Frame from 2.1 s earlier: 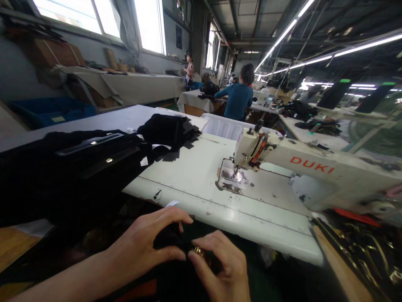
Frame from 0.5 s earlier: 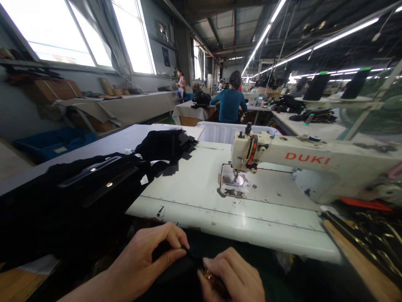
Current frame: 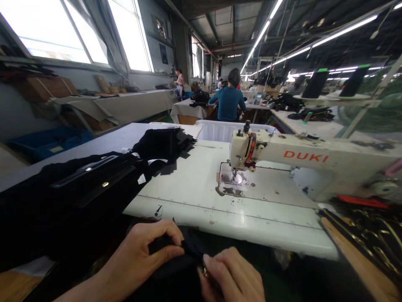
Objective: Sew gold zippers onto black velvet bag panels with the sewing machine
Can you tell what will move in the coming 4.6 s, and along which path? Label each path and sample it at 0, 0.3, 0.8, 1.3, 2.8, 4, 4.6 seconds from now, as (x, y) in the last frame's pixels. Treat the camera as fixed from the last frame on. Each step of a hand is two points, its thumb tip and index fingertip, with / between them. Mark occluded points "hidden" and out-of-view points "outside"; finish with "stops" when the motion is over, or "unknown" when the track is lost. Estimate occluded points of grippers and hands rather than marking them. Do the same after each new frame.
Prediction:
black velvet bag panel: (178, 270) (180, 269) (182, 269) (184, 271) (187, 266) (187, 269) (185, 282)
small dark lighter with gold tip: (207, 273) (210, 275) (217, 275) (218, 281) (223, 278) (223, 283) (211, 270)
left hand: (184, 247)/(178, 251) (182, 248)/(177, 255) (184, 248)/(180, 255) (187, 245)/(184, 251) (191, 246)/(187, 253) (185, 250)/(190, 255) (198, 257)/(207, 252)
right hand: (209, 267)/(203, 264) (210, 263)/(206, 267) (215, 266)/(210, 266) (213, 269)/(211, 275) (219, 268)/(213, 270) (217, 271)/(212, 275) (204, 269)/(207, 264)

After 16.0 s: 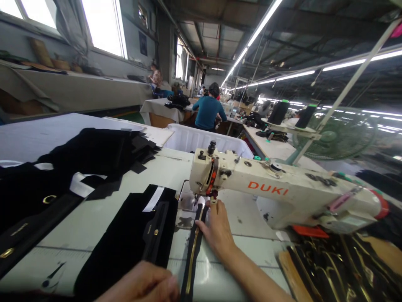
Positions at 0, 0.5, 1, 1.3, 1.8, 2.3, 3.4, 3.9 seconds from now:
black velvet bag panel: (135, 241) (147, 239) (168, 236) (166, 233) (164, 231) (166, 230) (166, 223) (167, 225)
gold zipper on black tape: (194, 247) (193, 247) (199, 243) (198, 241) (196, 239) (195, 238) (195, 234) (195, 234)
left hand: (183, 266)/(179, 286) (183, 202)/(180, 204) (188, 230)/(195, 205) (186, 232)/(195, 211) (187, 231)/(197, 211) (185, 230)/(199, 210) (183, 228)/(198, 210) (185, 225)/(199, 209)
right hand: (200, 219)/(201, 208) (199, 229)/(192, 218) (200, 231)/(193, 227) (198, 231)/(192, 224) (198, 230)/(192, 222) (201, 226)/(194, 218) (200, 222)/(195, 210) (202, 219)/(196, 209)

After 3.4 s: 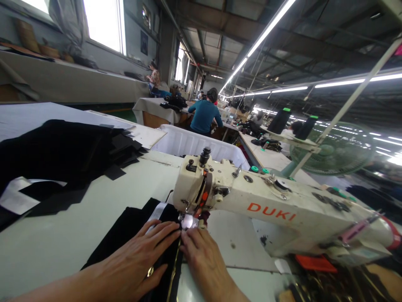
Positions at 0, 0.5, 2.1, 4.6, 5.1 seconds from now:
black velvet bag panel: (138, 252) (139, 254) (133, 252) (114, 297) (114, 297)
gold zipper on black tape: (176, 267) (176, 267) (174, 267) outside outside
left hand: (160, 260)/(182, 234) (163, 255)/(184, 233) (163, 248)/(184, 229) unknown
right hand: (185, 248)/(179, 231) (186, 244)/(180, 231) (188, 241)/(179, 230) outside outside

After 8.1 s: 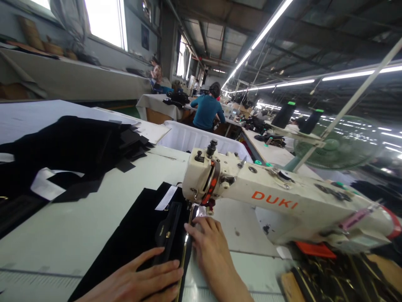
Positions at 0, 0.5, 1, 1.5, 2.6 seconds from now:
black velvet bag panel: (141, 243) (149, 224) (148, 230) (147, 234) (157, 209)
gold zipper on black tape: (185, 252) (187, 234) (186, 246) (185, 245) (188, 224)
left hand: outside/(189, 296) (157, 297)/(187, 256) outside/(191, 258) outside/(192, 262) (169, 273)/(193, 230)
right hand: (197, 237)/(182, 225) (200, 234)/(200, 221) (198, 224)/(195, 218) (197, 205)/(198, 206) (201, 238)/(187, 228)

